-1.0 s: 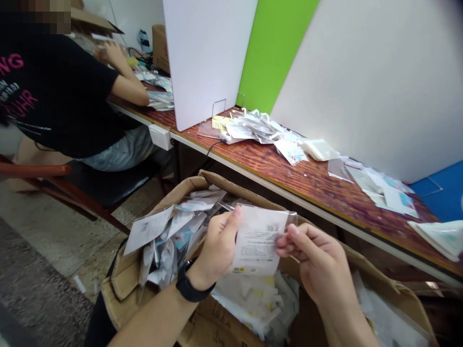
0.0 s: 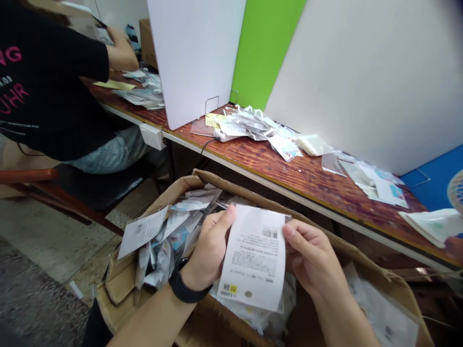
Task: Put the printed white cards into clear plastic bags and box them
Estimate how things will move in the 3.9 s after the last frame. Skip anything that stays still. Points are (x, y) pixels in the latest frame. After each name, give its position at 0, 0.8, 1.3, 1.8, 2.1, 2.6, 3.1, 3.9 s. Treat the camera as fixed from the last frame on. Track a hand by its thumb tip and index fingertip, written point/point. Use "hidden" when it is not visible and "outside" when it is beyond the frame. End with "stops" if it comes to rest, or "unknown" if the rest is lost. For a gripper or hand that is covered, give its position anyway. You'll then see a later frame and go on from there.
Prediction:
printed white card in clear bag: (255, 256) (258, 254) (257, 261) (253, 252) (268, 269) (263, 238) (198, 186) (204, 189)
left hand: (236, 206)/(254, 224) (264, 225)/(259, 224) (258, 224)/(256, 224) (262, 224)/(252, 218) (256, 224)/(265, 224) (234, 200)/(242, 196) (179, 190)/(177, 176) (193, 187)/(195, 181)
right hand: (283, 225)/(286, 242) (265, 225)/(268, 232) (283, 233)/(275, 245) (275, 232)/(264, 239) (291, 230)/(279, 240) (299, 224)/(286, 212) (300, 205)/(293, 201) (275, 170)/(278, 166)

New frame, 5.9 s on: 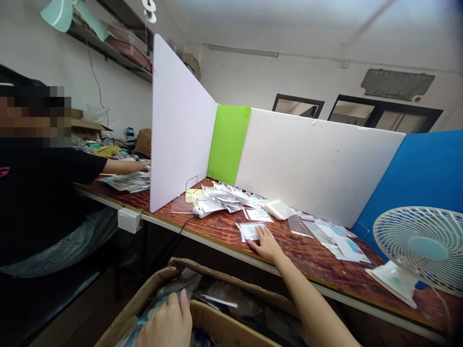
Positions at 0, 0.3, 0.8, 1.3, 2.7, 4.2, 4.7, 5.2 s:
printed white card in clear bag: (250, 231) (256, 252) outside outside outside outside outside outside
white adhesive backing strip: hidden hidden (232, 270) (246, 293) (247, 311) outside hidden hidden
right hand: (249, 241)/(254, 229) (257, 260)/(259, 249) (241, 328)/(237, 301) (246, 334)/(241, 316) (255, 339)/(244, 321) outside outside (262, 329)/outside

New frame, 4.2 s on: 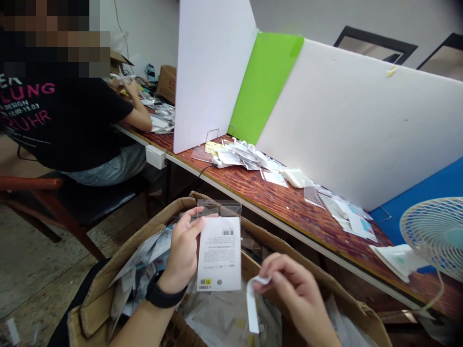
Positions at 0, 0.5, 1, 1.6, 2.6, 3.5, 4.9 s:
printed white card in clear bag: (219, 253) (225, 248) (243, 292) (249, 300) (253, 295) (253, 298) (251, 301)
left hand: (208, 215)/(202, 209) (206, 216)/(202, 212) (238, 242)/(239, 236) (238, 253)/(239, 248) (235, 264)/(242, 264) (246, 261)/(239, 253) (242, 262)/(247, 237)
right hand: (272, 273)/(269, 282) (248, 278)/(257, 310) (268, 252)/(259, 266) (272, 267)/(269, 258) (280, 274)/(279, 267) (263, 266)/(254, 267) (273, 276)/(261, 277)

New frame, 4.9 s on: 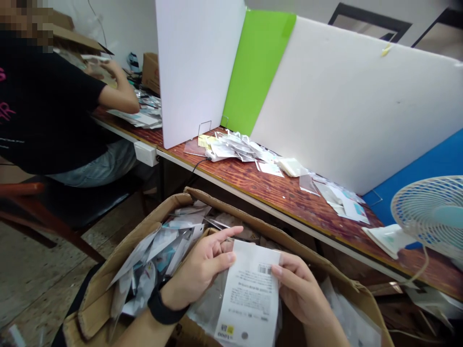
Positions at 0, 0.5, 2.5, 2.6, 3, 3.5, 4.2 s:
printed white card in clear bag: (269, 168) (269, 168) (259, 173) (257, 174) (247, 251) (229, 272) (239, 268)
right hand: (270, 266)/(259, 268) (265, 263)/(258, 269) (253, 176)/(254, 176) (259, 175)/(261, 177) (276, 218)/(277, 223) (251, 242)/(245, 236) (252, 248)/(246, 242)

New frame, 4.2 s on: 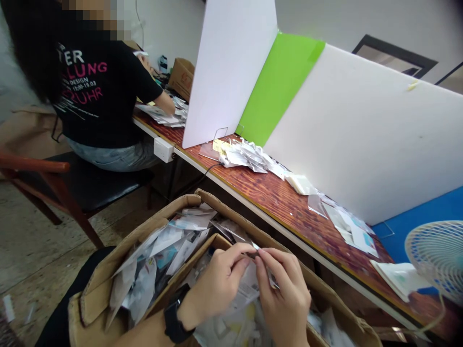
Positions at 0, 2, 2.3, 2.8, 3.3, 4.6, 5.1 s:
printed white card in clear bag: (247, 280) (227, 256) (230, 264) (247, 291) (243, 288) (259, 298) (257, 294)
left hand: (248, 260)/(261, 253) (213, 220)/(211, 217) (217, 223)/(215, 220) (242, 244)/(245, 242) (238, 244)/(237, 237) (236, 260)/(241, 263) (234, 266)/(239, 263)

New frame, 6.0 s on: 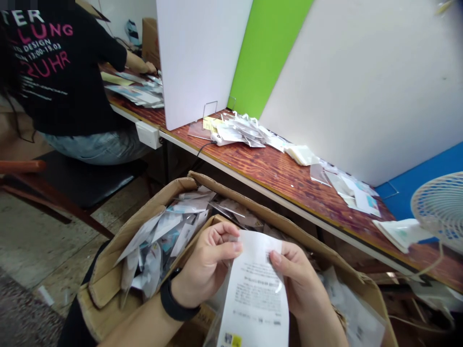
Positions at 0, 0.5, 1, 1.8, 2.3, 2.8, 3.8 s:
printed white card in clear bag: (255, 292) (250, 271) (259, 283) hidden hidden hidden hidden
printed white card in clear bag: hidden hidden hidden hidden (223, 128) (248, 182) (234, 256)
left hand: (246, 245)/(236, 237) (254, 242)/(235, 211) (245, 240)/(248, 220) (235, 232)/(247, 233) unknown
right hand: (270, 254)/(253, 256) (257, 243)/(256, 249) (279, 258)/(260, 253) (272, 216)/(266, 205) (211, 145)/(214, 139) (266, 161)/(270, 153) (254, 238)/(249, 230)

